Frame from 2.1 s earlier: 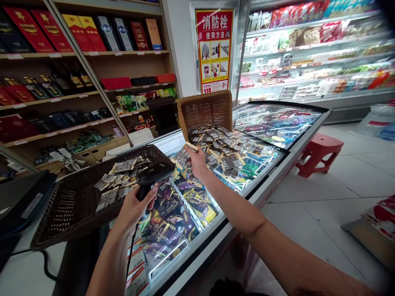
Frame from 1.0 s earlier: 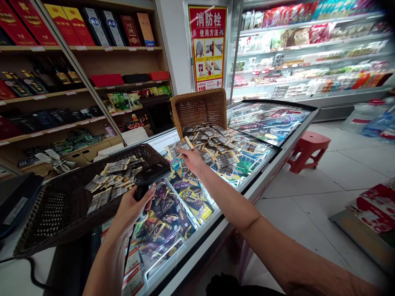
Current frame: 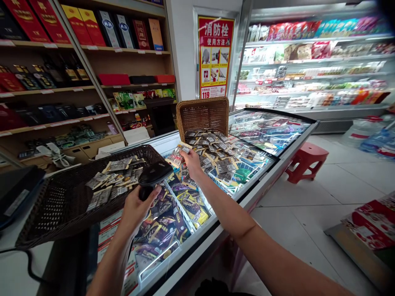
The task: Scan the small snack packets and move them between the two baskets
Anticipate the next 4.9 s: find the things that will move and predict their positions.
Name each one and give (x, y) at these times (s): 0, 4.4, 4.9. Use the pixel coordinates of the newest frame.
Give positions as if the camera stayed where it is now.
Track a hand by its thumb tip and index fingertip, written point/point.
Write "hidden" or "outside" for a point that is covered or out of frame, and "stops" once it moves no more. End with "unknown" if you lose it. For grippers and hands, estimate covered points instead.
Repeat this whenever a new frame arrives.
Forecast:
black handheld barcode scanner: (152, 174) (152, 178) (143, 177)

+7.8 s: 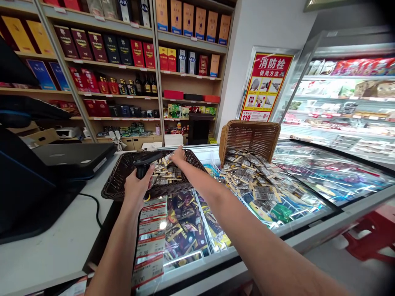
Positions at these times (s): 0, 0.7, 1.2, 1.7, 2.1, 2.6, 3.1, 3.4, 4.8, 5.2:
black handheld barcode scanner: (147, 161) (166, 168) (179, 176) (189, 181) (188, 181) (183, 178) (186, 177) (180, 175) (151, 171) (164, 171)
small clear-and-tan snack packet: (169, 158) (211, 164) (217, 165) (223, 164) (222, 164) (240, 164) (269, 187) (273, 179) hidden hidden
left hand: (159, 165)/(150, 173) (177, 179)/(167, 184) (187, 188)/(177, 193) (195, 194)/(183, 200) (195, 197)/(182, 201) (192, 193)/(179, 192) (196, 192)/(181, 195) (191, 191)/(178, 191) (165, 173)/(155, 183) (178, 176)/(166, 184)
right hand: (168, 158)/(177, 151) (207, 166)/(214, 158) (222, 157)/(221, 162) (226, 157)/(225, 160) (224, 158)/(224, 160) (245, 158)/(246, 159) (273, 186)/(280, 183) (275, 183)/(278, 179) unknown

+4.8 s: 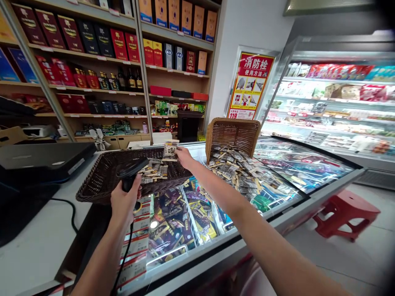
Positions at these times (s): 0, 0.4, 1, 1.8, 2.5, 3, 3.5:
black handheld barcode scanner: (131, 171) (145, 170) (160, 174) (171, 179) (171, 178) (165, 176) (163, 179)
small clear-and-tan snack packet: hidden (204, 167) (207, 164) (210, 163) (207, 165) (222, 164) (265, 172)
left hand: (146, 173)/(136, 183) (159, 176)/(148, 184) (171, 184)/(161, 188) (179, 193)/(169, 196) (182, 192)/(171, 195) (176, 192)/(164, 190) (176, 189)/(163, 187)

